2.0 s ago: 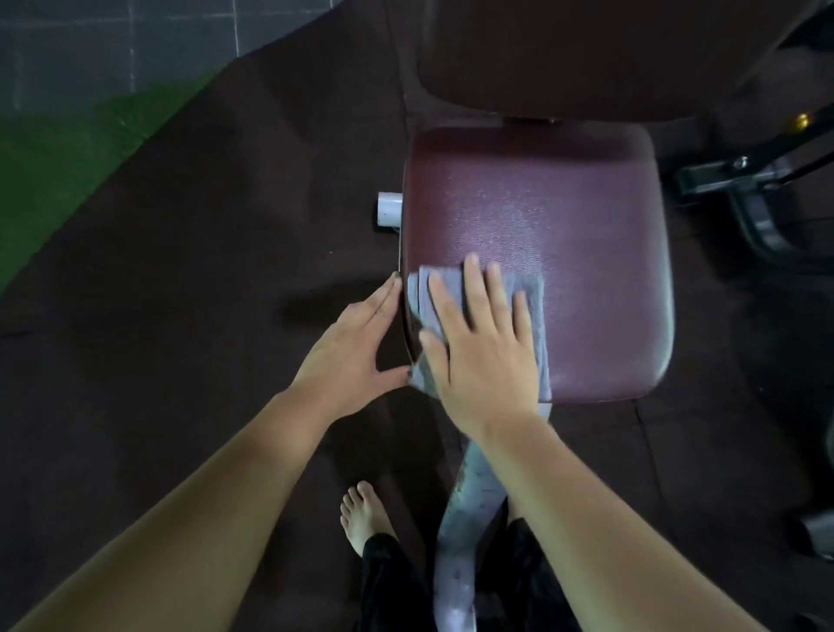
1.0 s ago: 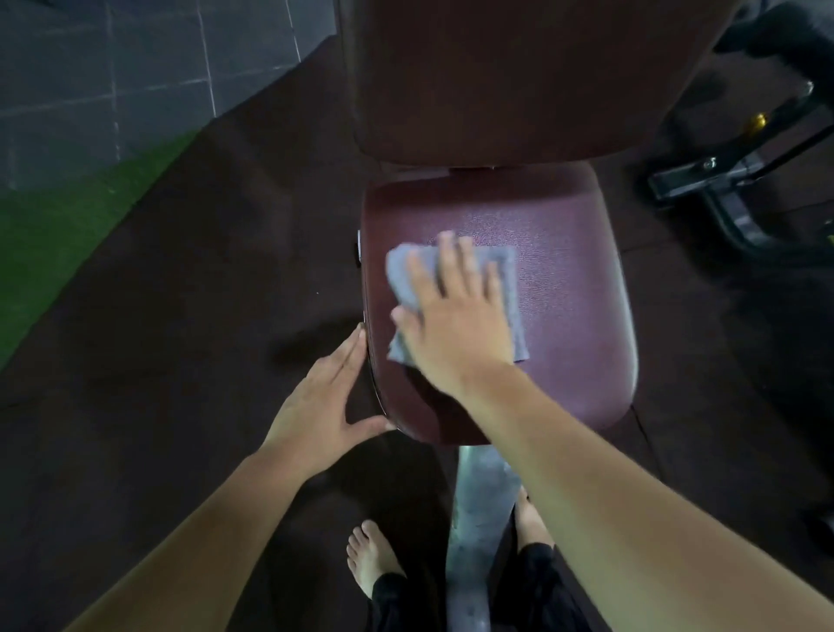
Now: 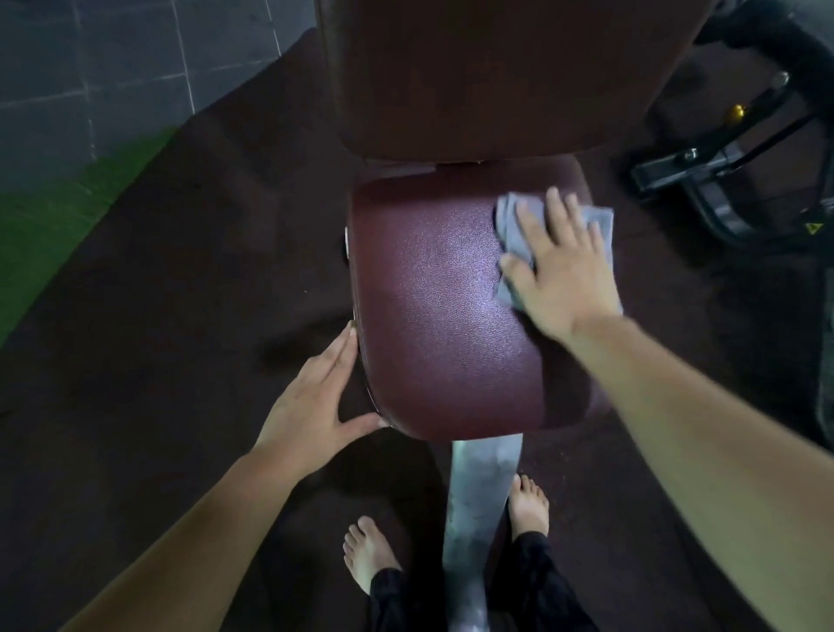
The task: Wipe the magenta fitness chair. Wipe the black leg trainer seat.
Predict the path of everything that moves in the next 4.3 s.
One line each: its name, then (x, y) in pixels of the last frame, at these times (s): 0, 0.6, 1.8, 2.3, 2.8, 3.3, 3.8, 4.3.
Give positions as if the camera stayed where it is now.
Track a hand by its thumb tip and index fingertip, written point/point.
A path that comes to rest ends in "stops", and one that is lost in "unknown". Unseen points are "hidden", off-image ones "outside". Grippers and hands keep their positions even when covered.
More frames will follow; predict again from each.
grey cleaning cloth: (555, 253) (436, 326) (380, 313) hidden hidden hidden hidden hidden
left hand: (387, 418)/(354, 323) (386, 417)/(353, 324) (344, 433)/(296, 337) outside unknown
right hand: (508, 257)/(525, 205) (382, 337)/(392, 274) (373, 315)/(367, 266) unknown

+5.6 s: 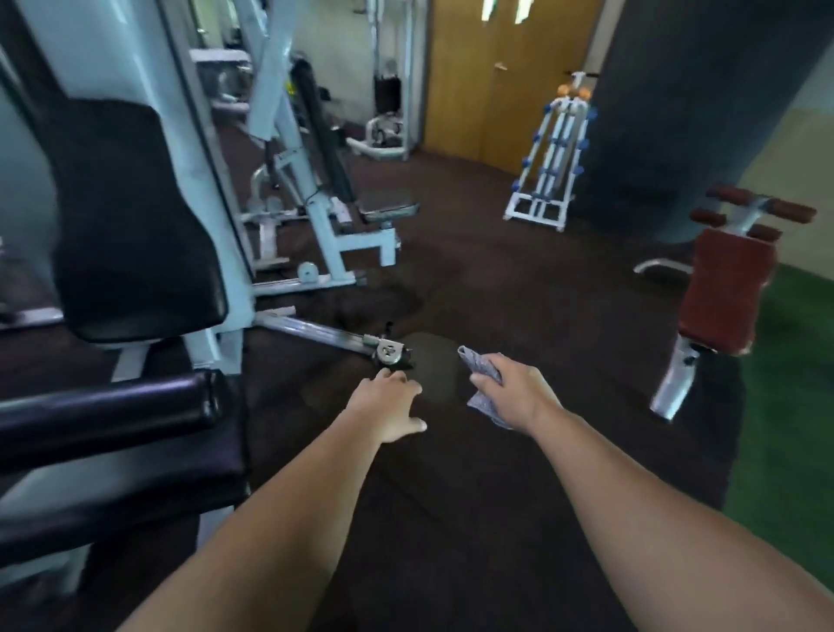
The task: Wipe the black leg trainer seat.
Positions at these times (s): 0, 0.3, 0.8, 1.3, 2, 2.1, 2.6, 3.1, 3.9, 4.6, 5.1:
grey cleaning cloth: (483, 382) (403, 310) (255, 283) (153, 337) (173, 418) (175, 414) (148, 421) (89, 439) (105, 460) (59, 480) (114, 469)
left hand: (426, 421)/(419, 386) (370, 356)/(357, 333) (241, 320)/(220, 320) (125, 361)/(87, 379) (113, 371)/(59, 393) (115, 372)/(62, 393) (113, 378)/(66, 394) (113, 381)/(66, 395) stops
right hand: (474, 377)/(474, 369) (394, 309)/(391, 303) (246, 282)/(242, 280) (144, 335)/(137, 339) (164, 432)/(140, 433) (169, 427)/(142, 430) (138, 431)/(114, 438) (67, 447)/(46, 450) (94, 473)/(56, 484) (43, 496)/(3, 505) (104, 481)/(67, 494)

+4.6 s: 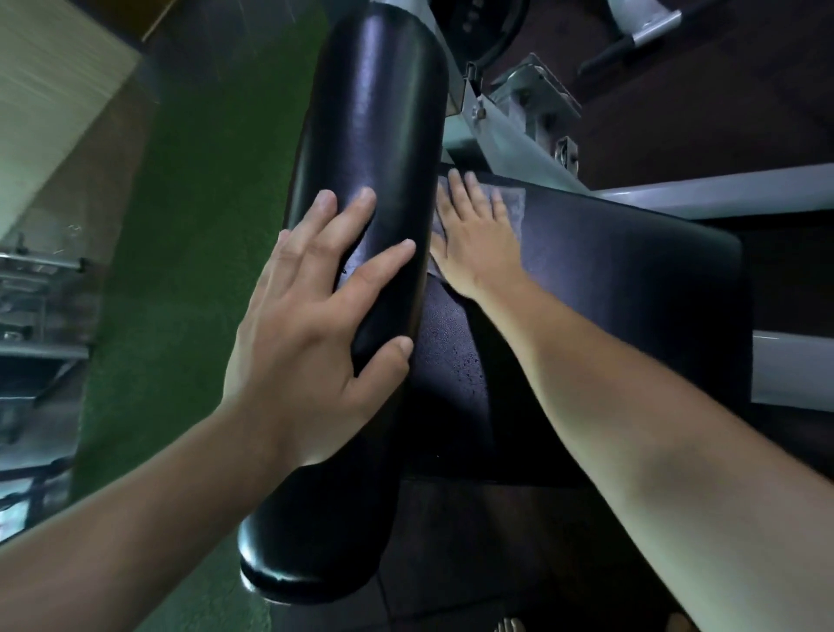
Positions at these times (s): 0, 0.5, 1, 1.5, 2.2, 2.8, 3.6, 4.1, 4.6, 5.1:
grey cleaning cloth: (476, 229) (465, 297) (449, 353) (595, 379) (656, 439) (703, 337) (595, 265) (615, 270) (657, 272) (701, 270)
right hand: (430, 227)/(445, 185) (421, 297)/(437, 251) (400, 353)/(417, 302) (558, 361)/(600, 325) (617, 426)/(640, 377) (668, 315)/(719, 284) (552, 251)/(590, 211) (578, 262)/(612, 221) (613, 260)/(647, 220) (661, 248)/(699, 218)

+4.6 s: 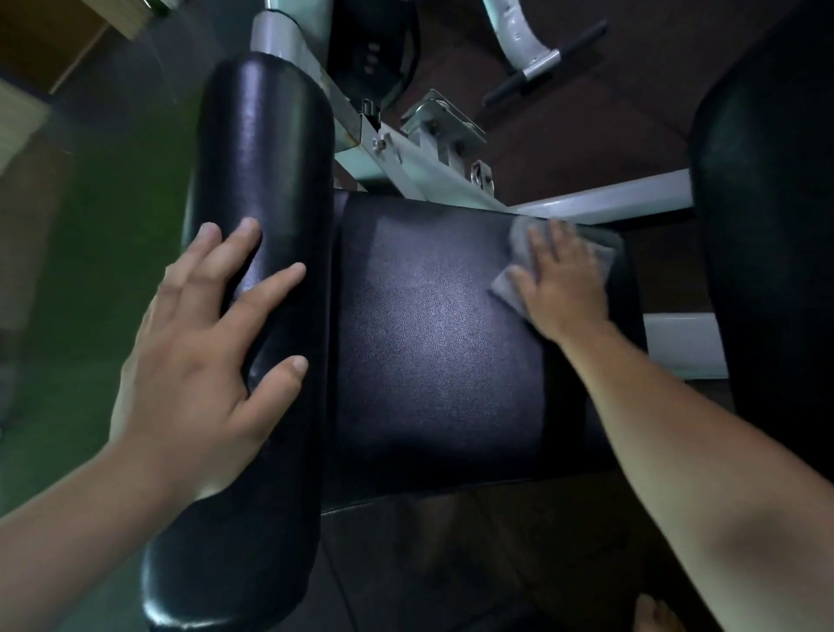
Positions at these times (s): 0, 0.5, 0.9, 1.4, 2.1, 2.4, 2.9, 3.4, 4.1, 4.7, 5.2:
grey cleaning cloth: (555, 271) (591, 265) (544, 276) (590, 332) (510, 427) (526, 349) (480, 286) (441, 254) (381, 235) (373, 346) (360, 448)
right hand: (516, 265)/(541, 227) (555, 250)/(583, 221) (507, 271)/(530, 231) (558, 321)/(591, 287) (474, 424)/(505, 375) (492, 337)/(527, 298) (444, 279)/(472, 238) (400, 249)/(424, 206) (339, 244)/(343, 201) (328, 364)/(330, 315) (308, 476)/(308, 416)

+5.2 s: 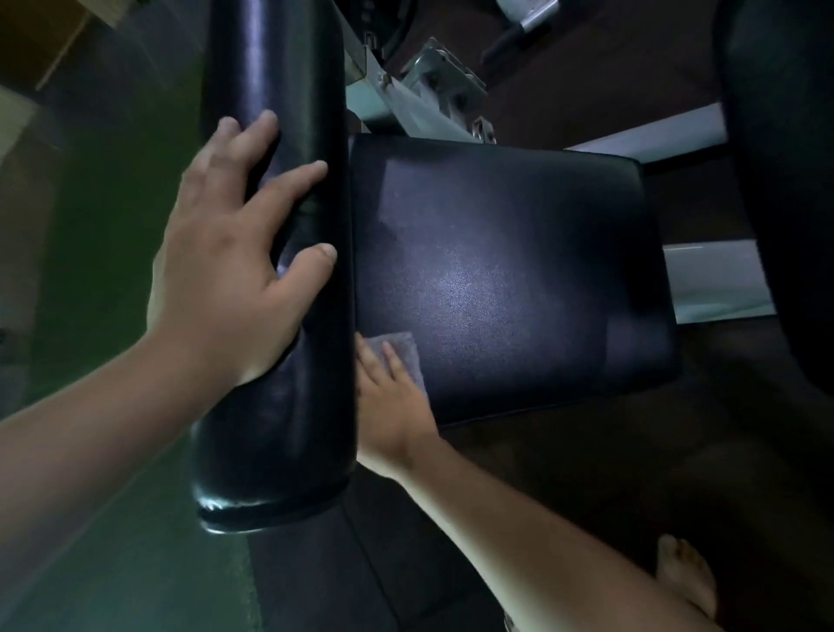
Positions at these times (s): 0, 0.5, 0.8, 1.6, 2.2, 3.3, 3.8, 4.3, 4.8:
grey cleaning cloth: (384, 384) (472, 367) (632, 304) (412, 265) (411, 266) (557, 285) (381, 216) (232, 180) (230, 219)
left hand: (322, 243)/(313, 164) (321, 243)/(313, 164) (321, 244)/(313, 165) (323, 245)/(315, 169) (321, 247)/(316, 168) (327, 246)/(318, 170) (273, 207)/(247, 118) (203, 294)/(188, 203) (206, 300)/(206, 207)
right hand: (336, 411)/(331, 357) (429, 366)/(444, 310) (602, 286)/(640, 254) (378, 281)/(381, 228) (372, 272)/(381, 223) (517, 272)/(538, 237) (367, 203)/(391, 142) (182, 188)/(195, 113) (197, 235)/(199, 159)

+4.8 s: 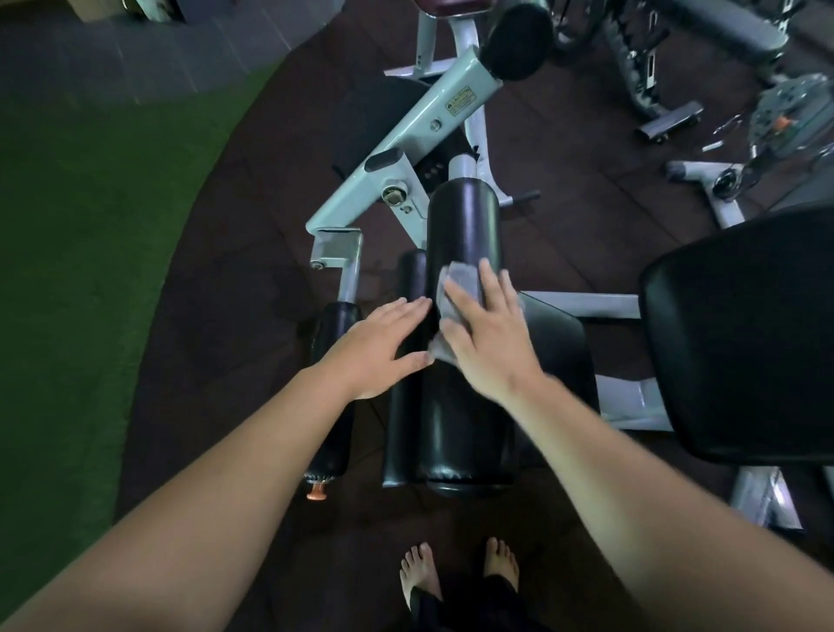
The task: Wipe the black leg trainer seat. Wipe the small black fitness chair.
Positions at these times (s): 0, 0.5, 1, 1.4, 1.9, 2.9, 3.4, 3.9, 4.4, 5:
grey cleaning cloth: (470, 314) (474, 326) (576, 303) outside hidden hidden hidden hidden hidden outside
left hand: (431, 353)/(427, 296) (424, 355)/(421, 298) (502, 347)/(507, 274) (800, 502)/outside outside unknown
right hand: (449, 317)/(452, 276) (447, 334)/(451, 294) (578, 310)/(584, 268) outside unknown

